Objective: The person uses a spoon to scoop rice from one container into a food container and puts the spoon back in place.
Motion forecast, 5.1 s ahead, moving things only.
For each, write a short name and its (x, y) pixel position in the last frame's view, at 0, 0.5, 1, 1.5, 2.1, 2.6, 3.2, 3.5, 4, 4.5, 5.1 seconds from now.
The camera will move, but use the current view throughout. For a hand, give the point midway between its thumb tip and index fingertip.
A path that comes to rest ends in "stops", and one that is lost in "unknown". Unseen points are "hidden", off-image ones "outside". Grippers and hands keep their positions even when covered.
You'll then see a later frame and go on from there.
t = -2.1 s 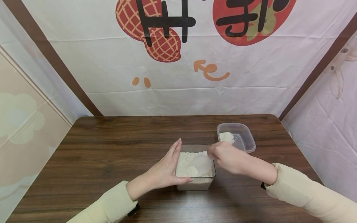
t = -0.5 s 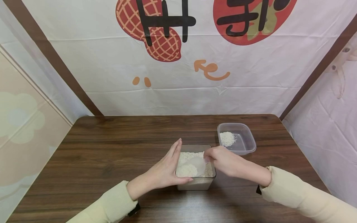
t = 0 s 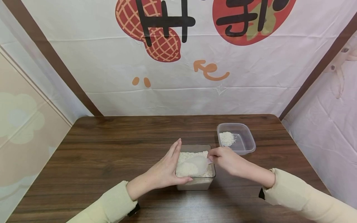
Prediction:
translucent plastic scoop: (196, 165) (198, 163) (200, 160) (202, 157) (207, 152) (212, 145) (222, 138) (226, 135) (234, 132) (241, 129) (248, 129)
right hand: (204, 160) (205, 158) (208, 156) (212, 155) (217, 151) (223, 146) (232, 140) (236, 138) (244, 135) (251, 133) (257, 133)

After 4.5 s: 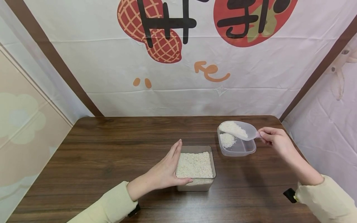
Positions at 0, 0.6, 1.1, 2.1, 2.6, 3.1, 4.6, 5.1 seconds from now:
translucent plastic scoop: (242, 131) (249, 131) (251, 134) (250, 140) (248, 142) (249, 142) (249, 141) (250, 138)
right hand: (251, 134) (258, 134) (259, 137) (259, 142) (258, 143) (258, 143) (257, 139) (258, 137)

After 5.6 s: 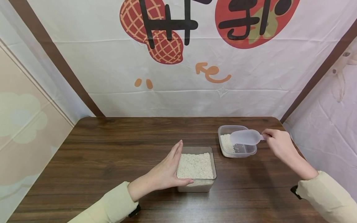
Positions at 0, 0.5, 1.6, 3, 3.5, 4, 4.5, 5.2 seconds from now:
translucent plastic scoop: (248, 137) (243, 135) (231, 138) (216, 149) (210, 151) (207, 152) (204, 156) (203, 162)
right hand: (256, 135) (252, 133) (240, 135) (227, 146) (219, 148) (213, 149) (208, 150) (208, 156)

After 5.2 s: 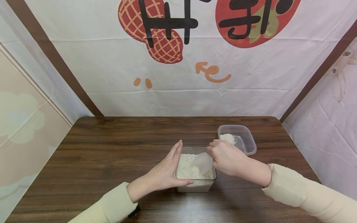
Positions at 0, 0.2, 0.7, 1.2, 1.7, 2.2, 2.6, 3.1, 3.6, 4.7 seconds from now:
translucent plastic scoop: (203, 162) (203, 164) (200, 168) (198, 168) (196, 169) (196, 169) (198, 167) (201, 164) (206, 160) (218, 147)
right hand: (208, 156) (207, 157) (206, 161) (206, 162) (203, 163) (204, 163) (205, 162) (210, 160) (216, 159) (228, 148)

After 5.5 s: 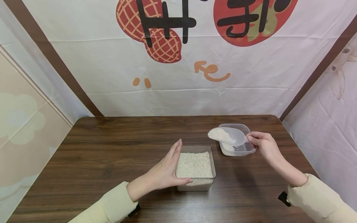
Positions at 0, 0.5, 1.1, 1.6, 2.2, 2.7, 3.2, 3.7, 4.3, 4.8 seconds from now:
translucent plastic scoop: (230, 136) (238, 133) (245, 131) (251, 131) (254, 131) stops
right hand: (240, 138) (246, 137) (254, 135) (259, 135) (263, 136) (264, 135) (266, 135) (265, 134) (263, 134) (261, 133)

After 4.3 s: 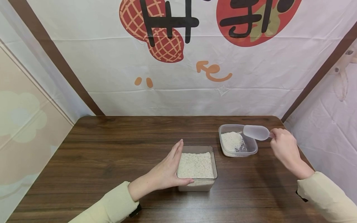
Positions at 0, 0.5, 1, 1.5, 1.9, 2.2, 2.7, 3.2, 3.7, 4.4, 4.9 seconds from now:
translucent plastic scoop: (258, 133) (257, 132) (253, 127) (247, 125) (243, 127) (240, 128) (234, 131) (228, 135) (219, 142) (214, 148) (211, 150)
right hand: (265, 135) (263, 133) (260, 128) (256, 126) (255, 127) (250, 128) (244, 131) (240, 133) (232, 139) (226, 145) (222, 150)

